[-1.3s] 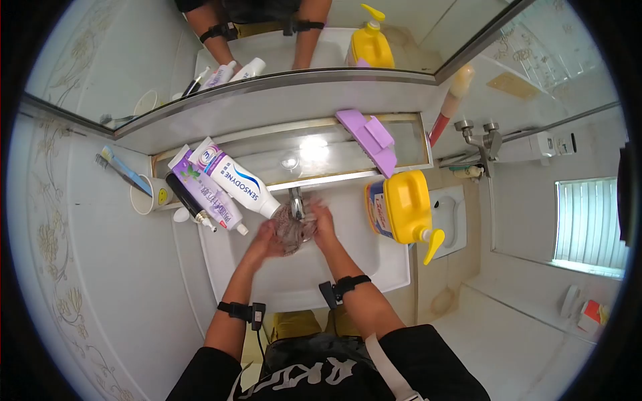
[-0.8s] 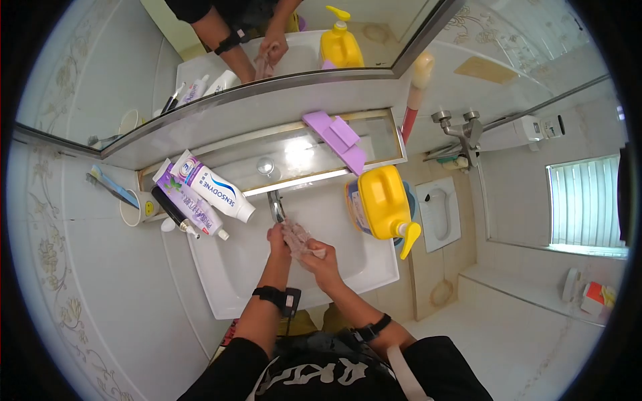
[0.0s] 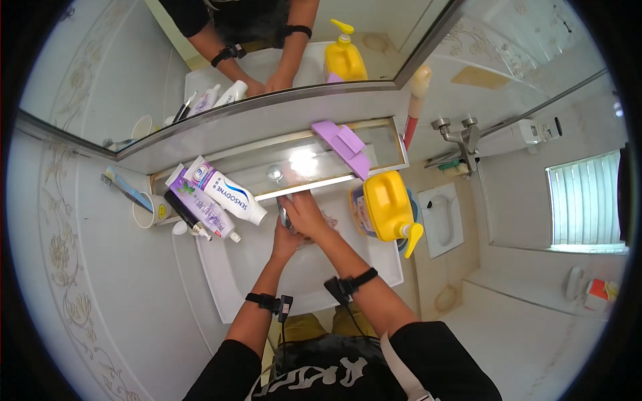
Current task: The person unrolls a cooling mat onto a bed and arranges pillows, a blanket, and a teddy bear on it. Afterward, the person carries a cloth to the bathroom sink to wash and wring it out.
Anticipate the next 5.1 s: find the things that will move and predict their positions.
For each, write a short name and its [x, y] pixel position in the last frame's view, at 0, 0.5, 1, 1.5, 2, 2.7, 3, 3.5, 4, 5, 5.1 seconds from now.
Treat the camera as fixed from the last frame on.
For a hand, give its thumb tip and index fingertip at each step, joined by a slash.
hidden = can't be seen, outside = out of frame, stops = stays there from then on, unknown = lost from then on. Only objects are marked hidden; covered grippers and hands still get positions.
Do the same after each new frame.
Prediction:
pale pink cloth: [313, 233] [290, 237] [308, 249] [291, 259] [299, 260] [294, 262] [293, 262] [313, 268] [299, 264] [309, 316] [324, 314]
left hand: [305, 228]/[293, 210] [283, 249]/[276, 234] [306, 274]/[313, 257] [258, 244]/[263, 233] [277, 241]/[283, 233] [274, 239]/[276, 233] [295, 229]/[304, 231] [335, 243]/[335, 251] [315, 242]/[315, 247] [284, 270]/[295, 247] [319, 280]/[317, 247]
right hand: [289, 195]/[292, 170] [267, 179]/[276, 162] [316, 232]/[304, 240] [309, 245]/[292, 246] [319, 246]/[305, 252] [307, 246]/[315, 246] [300, 268]/[304, 265] [297, 295]/[302, 292] [297, 295]/[294, 290] [322, 338]/[324, 336] [325, 354]/[328, 354]

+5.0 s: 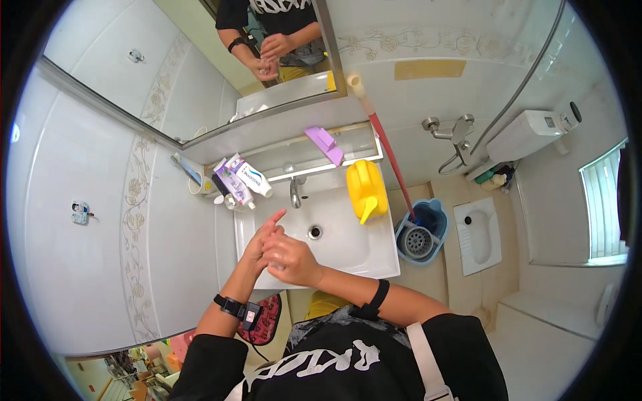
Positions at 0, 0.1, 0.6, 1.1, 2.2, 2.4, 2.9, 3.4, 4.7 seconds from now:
pale pink cloth: [273, 251] [276, 243] [283, 241] hidden [233, 372] [214, 384] [180, 380] [139, 350] [117, 269]
left hand: [266, 217]/[282, 210] [276, 217]/[291, 206] [311, 227]/[320, 229] [314, 231]/[319, 233] [206, 378]/[201, 374] [195, 394]/[189, 390] [174, 382]/[172, 382] [143, 353]/[144, 347] [113, 270]/[114, 268]
right hand: [271, 261]/[269, 255] [267, 271]/[266, 268] [269, 260]/[271, 256] [274, 252]/[271, 247] [254, 355]/[246, 355] [216, 363]/[211, 360] [165, 368]/[170, 369] [124, 346]/[127, 350] [116, 267]/[121, 269]

